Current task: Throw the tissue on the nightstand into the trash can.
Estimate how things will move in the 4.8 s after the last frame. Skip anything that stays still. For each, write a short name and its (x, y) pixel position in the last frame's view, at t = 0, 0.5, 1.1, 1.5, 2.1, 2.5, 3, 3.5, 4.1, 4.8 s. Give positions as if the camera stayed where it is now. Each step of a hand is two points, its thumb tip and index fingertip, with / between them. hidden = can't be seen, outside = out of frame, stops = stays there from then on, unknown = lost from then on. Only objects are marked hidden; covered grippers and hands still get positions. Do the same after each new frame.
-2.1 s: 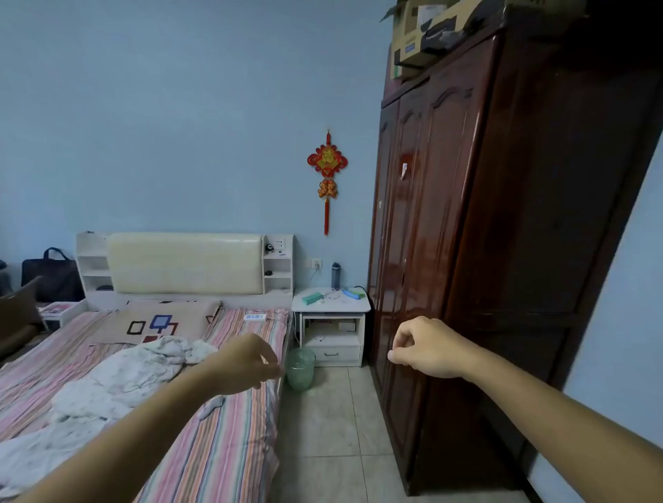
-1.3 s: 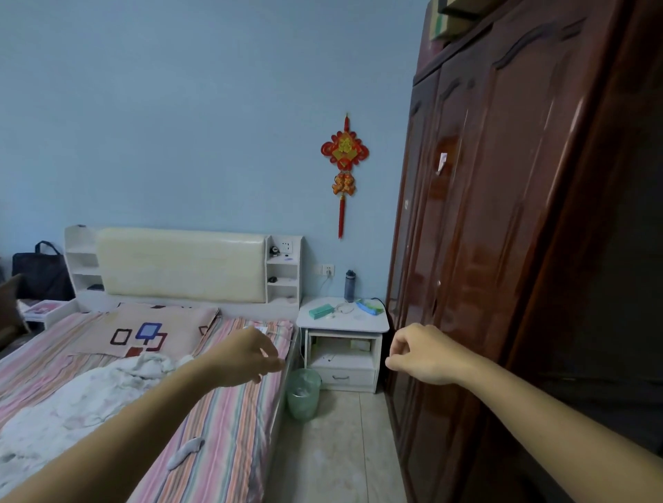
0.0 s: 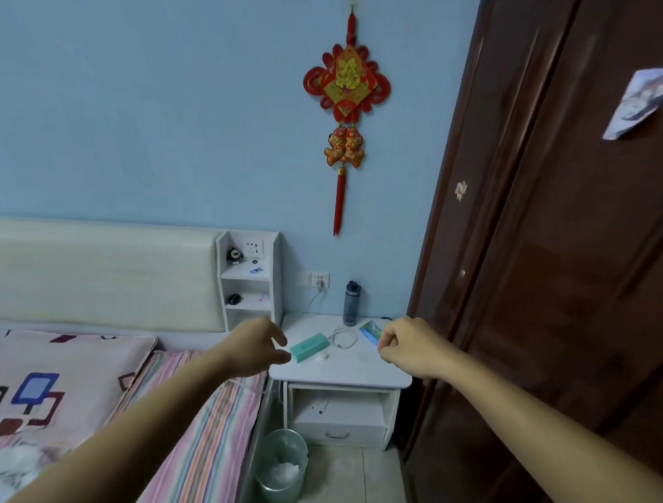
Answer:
crumpled white tissue: (322, 357) (322, 357) (322, 357) (322, 357) (318, 356) (318, 359) (332, 369) (334, 375) (336, 373) (296, 432)
folded white tissue: hidden hidden (299, 340) (299, 340) (299, 340) (299, 340) (299, 340) (299, 340) (296, 342) (282, 437)
left hand: (289, 353)/(285, 340) (296, 303)/(299, 296) (294, 307)/(302, 305) (300, 328)/(299, 325) (305, 350)/(294, 335) (304, 356)/(293, 339) (310, 363)/(303, 353) (306, 342)/(292, 333) (295, 340)/(292, 344) (280, 442)/(281, 440)
right hand: (389, 347)/(383, 357) (346, 287)/(358, 293) (343, 290)/(343, 291) (329, 317)/(328, 318) (321, 348)/(321, 346) (325, 355)/(322, 353) (335, 368)/(334, 363) (339, 375)/(337, 370) (335, 368)/(334, 366) (296, 421)/(294, 423)

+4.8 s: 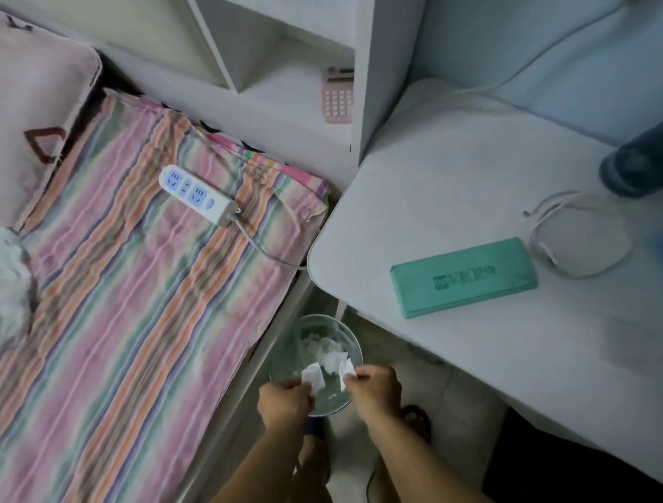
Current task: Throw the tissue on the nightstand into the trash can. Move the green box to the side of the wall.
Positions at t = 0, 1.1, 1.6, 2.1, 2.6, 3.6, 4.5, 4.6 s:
green rectangular box: (463, 277) (463, 277) (463, 277) (463, 277) (463, 277) (463, 277) (490, 269) (484, 271)
clear plastic wrapper: (633, 344) (633, 344) (586, 344) (379, 393) hidden hidden hidden hidden
left hand: (307, 388)/(308, 386) (533, 390)/(533, 372) (534, 380)/(532, 362) (353, 397)/(356, 407) (330, 375)/(328, 380) (384, 322)/(367, 341) (489, 293)/(479, 247) (477, 296)/(471, 250)
right hand: (348, 374)/(344, 373) (655, 365)/outside (630, 364)/(631, 365) (381, 409)/(386, 420) (361, 390)/(354, 394) (495, 402)/(478, 390) (539, 324)/(538, 306) (540, 325)/(537, 311)

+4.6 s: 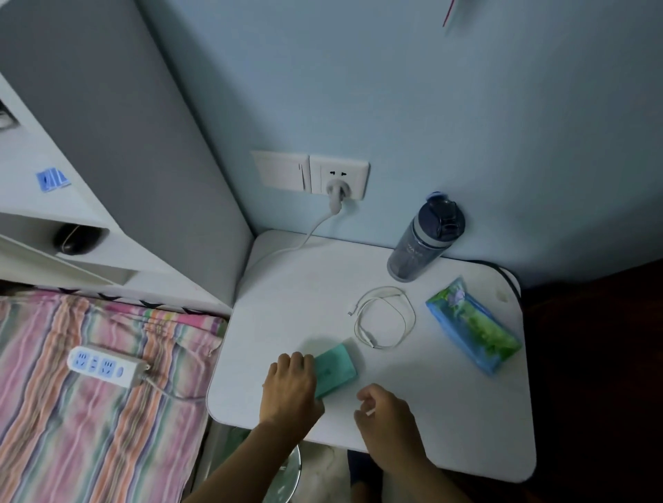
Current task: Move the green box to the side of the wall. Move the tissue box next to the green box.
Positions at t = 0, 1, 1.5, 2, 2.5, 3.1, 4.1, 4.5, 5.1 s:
green rectangular box: (323, 373) (323, 259) (323, 246) stops
blue and green tissue pack: (473, 326) (473, 326) (473, 326) (469, 320) (472, 321) (468, 309) (396, 263) stops
dark blue water bottle: (426, 238) (426, 238) (426, 238) (426, 238) (417, 233) (401, 287) (423, 299) (459, 314) (515, 337)
left hand: (321, 395)/(312, 362) (317, 275)/(330, 256) (316, 268)/(332, 250) (401, 317)/(376, 264) (452, 257)/(422, 224) (457, 304)/(419, 258) (460, 331)/(430, 273) unknown
right hand: (356, 406)/(356, 393) (376, 373)/(372, 366) (390, 361)/(384, 356) (466, 356)/(481, 324) (469, 353)/(479, 317) (485, 341)/(471, 304) (456, 314)/(431, 272) unknown

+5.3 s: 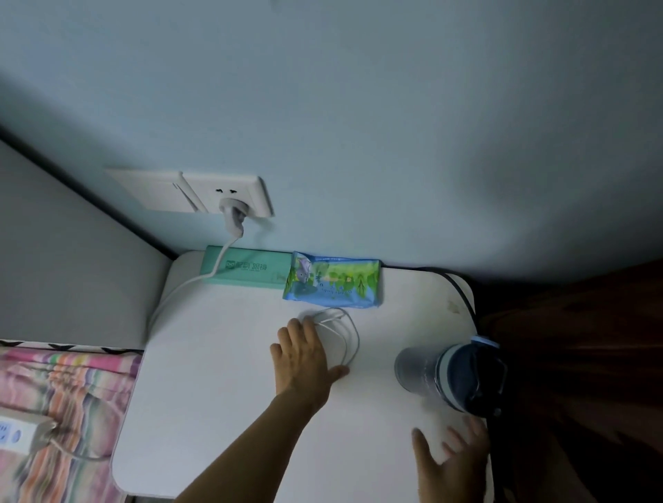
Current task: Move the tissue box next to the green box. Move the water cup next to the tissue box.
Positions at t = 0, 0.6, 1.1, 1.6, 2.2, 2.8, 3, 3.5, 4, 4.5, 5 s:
dark blue water bottle: (450, 375) (450, 375) (450, 375) (450, 375) (450, 375) (450, 375) (450, 375) (450, 375) (450, 370) (439, 280) (435, 261)
coiled white cable: (329, 337) (300, 366) (249, 376) (234, 353) (239, 318) (234, 300) stops
left hand: (349, 362)/(306, 319) (311, 390)/(294, 383) (247, 394)/(262, 386) (207, 352)/(211, 348) (235, 392)/(235, 341) (234, 344)/(221, 303) (234, 353)/(226, 311) (243, 384)/(237, 338) (267, 448)/(274, 371) (266, 445)/(276, 370) (265, 442)/(276, 367)
right hand: (406, 439)/(459, 409) (300, 361)/(311, 322) (245, 343)/(239, 327) (248, 335)/(246, 339) (268, 299)/(264, 301) (269, 328)/(279, 314) (276, 339)/(288, 324) (348, 412)/(365, 420) (405, 382)/(460, 372) (399, 302)/(430, 289) (400, 288)/(428, 275)

